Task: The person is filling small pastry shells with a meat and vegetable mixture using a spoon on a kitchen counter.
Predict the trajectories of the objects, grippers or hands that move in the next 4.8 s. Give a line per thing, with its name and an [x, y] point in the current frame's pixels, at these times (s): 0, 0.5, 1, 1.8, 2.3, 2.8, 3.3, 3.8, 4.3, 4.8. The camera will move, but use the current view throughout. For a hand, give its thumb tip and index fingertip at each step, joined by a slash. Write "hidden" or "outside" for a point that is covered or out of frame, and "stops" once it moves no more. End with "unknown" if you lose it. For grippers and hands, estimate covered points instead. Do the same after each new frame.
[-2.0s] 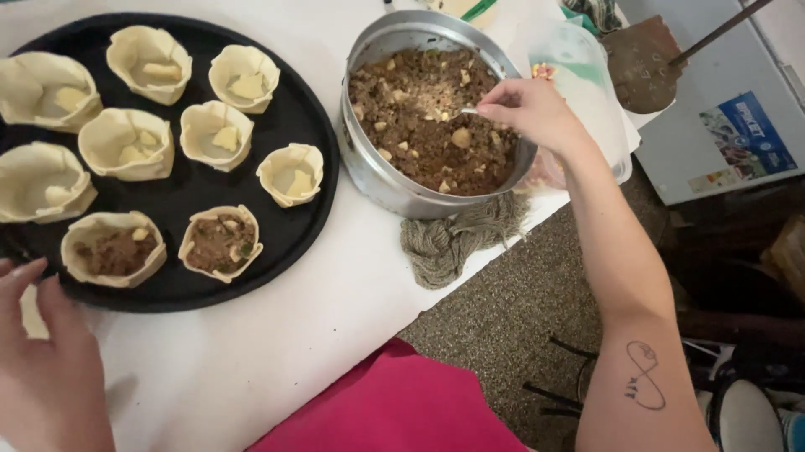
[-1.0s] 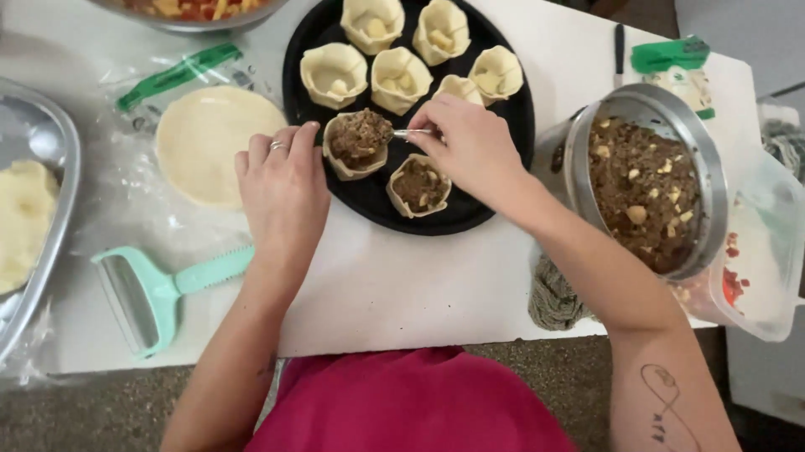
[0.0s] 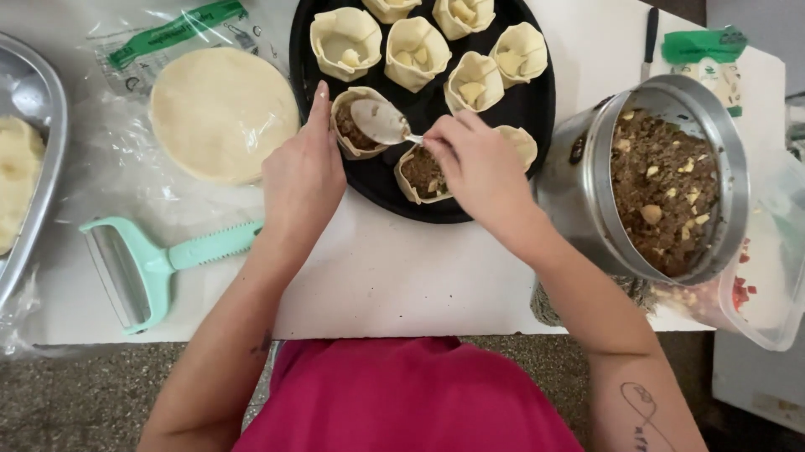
metal spoon: [409, 136] [400, 140] [499, 122] [672, 180] [697, 195] [606, 76] [383, 19] [399, 6] [396, 40] [735, 170]
left hand: [325, 139]/[320, 87] [326, 143]/[327, 86] [333, 144]/[335, 86] [333, 141]/[336, 87] [328, 128]/[338, 84] [317, 122]/[325, 82] [300, 131]/[309, 81] [303, 131]/[315, 89] [315, 130]/[327, 87] [342, 118]/[348, 98]
right hand: [427, 142]/[430, 146] [421, 140]/[427, 144] [528, 139]/[530, 130] [683, 182]/[674, 185] [716, 198]/[704, 198] [628, 84]/[615, 81] [397, 19]/[400, 26] [422, 2]/[421, 16] [423, 30]/[428, 37] [768, 173]/[760, 173]

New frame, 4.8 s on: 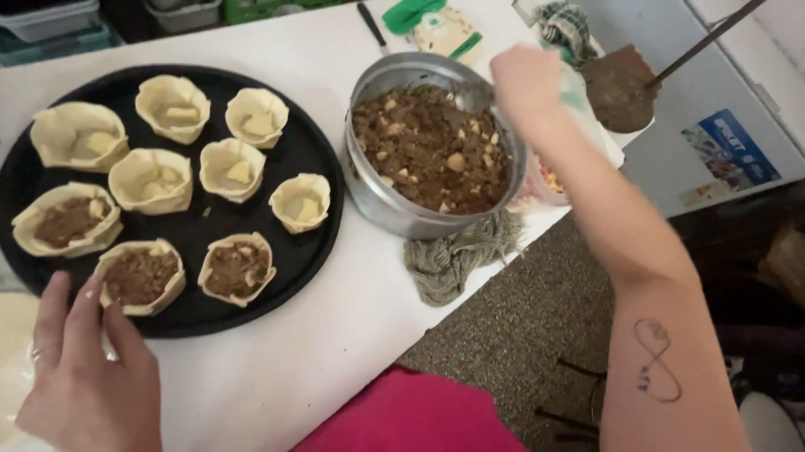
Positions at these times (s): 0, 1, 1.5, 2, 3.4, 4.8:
metal spoon: [484, 95] [458, 135] [275, 111] [53, 193] [400, 78] [463, 148]
left hand: [97, 301]/[88, 283] [95, 309]/[82, 285] [71, 319]/[47, 300] [41, 340]/[19, 313] [81, 308]/[78, 290] [50, 326]/[37, 309]
right hand: [503, 84]/[500, 86] [472, 132]/[468, 136] [290, 109]/[287, 107] [81, 184]/[101, 185] [417, 75]/[425, 74] [473, 158]/[471, 150]

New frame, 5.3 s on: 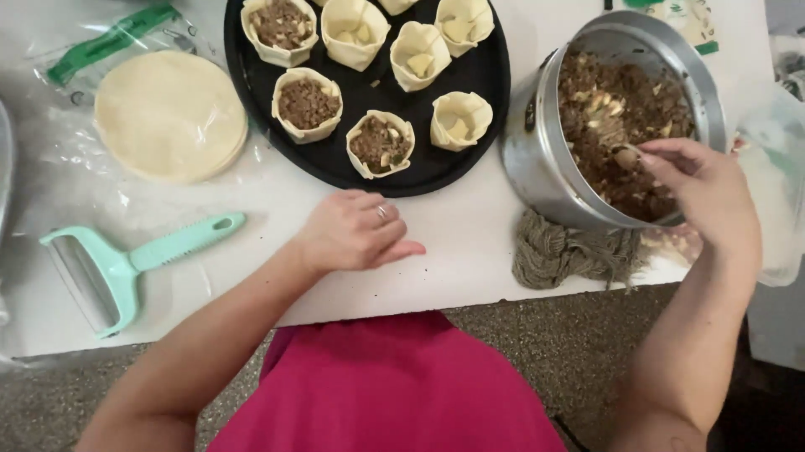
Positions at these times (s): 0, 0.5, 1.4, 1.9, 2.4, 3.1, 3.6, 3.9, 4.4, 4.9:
metal spoon: [631, 148] [687, 114] outside [510, 44] [618, 119] [645, 130] [646, 120] [640, 25] outside outside
left hand: [425, 251]/[384, 237] [440, 270]/[400, 268] [435, 262]/[407, 263] [421, 260]/[396, 261] [425, 251]/[394, 257] [425, 246]/[392, 253] [427, 246]/[391, 253] [429, 246]/[393, 253] [427, 240]/[396, 251] [430, 239]/[398, 251]
right hand: [645, 160]/[639, 154] [703, 122]/[701, 118] outside outside [626, 130]/[634, 126] [658, 137]/[656, 141] [658, 131]/[654, 129] [652, 45]/[647, 37] outside outside

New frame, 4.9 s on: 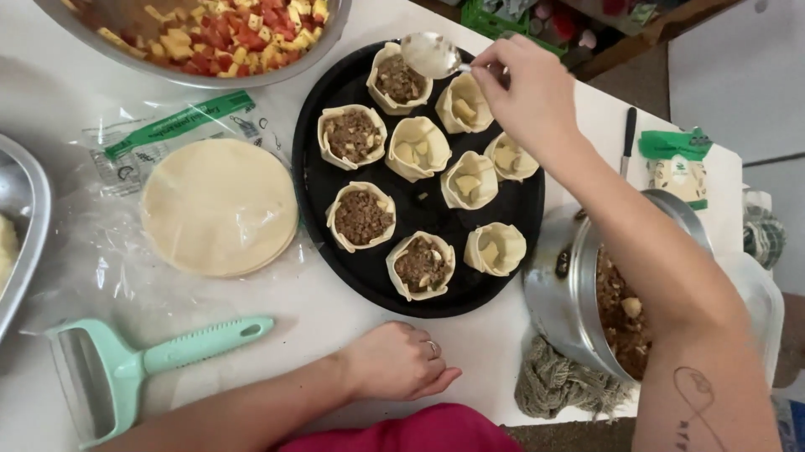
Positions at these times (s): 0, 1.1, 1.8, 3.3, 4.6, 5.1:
metal spoon: [462, 65] [684, 270] [632, 282] [444, 87] [484, 86] [652, 284]
left hand: [458, 372]/[420, 370] [454, 376]/[420, 379] [451, 377]/[416, 382] [455, 370]/[417, 371] [448, 369]/[411, 368] [438, 365]/[406, 374]
right hand: [477, 68]/[474, 74] [684, 274]/[687, 277] [642, 292]/[636, 292] [458, 95]/[460, 99] [502, 97]/[503, 96] [659, 292]/[656, 288]

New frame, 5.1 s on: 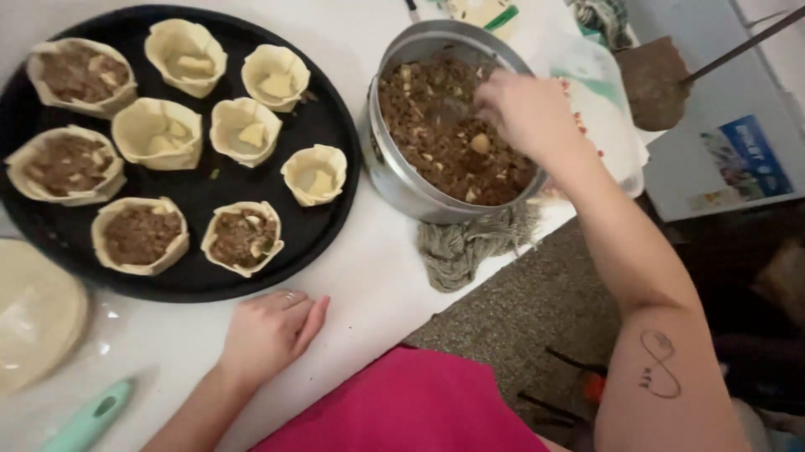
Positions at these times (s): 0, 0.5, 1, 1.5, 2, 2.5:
metal spoon: [470, 109] [475, 165] [484, 164] [484, 162] [463, 159] [480, 173]
right hand: [479, 112]/[477, 110] [486, 163]/[486, 161] [492, 174]/[493, 165] [498, 166]/[494, 163] [467, 164]/[465, 158] [491, 168]/[485, 172]

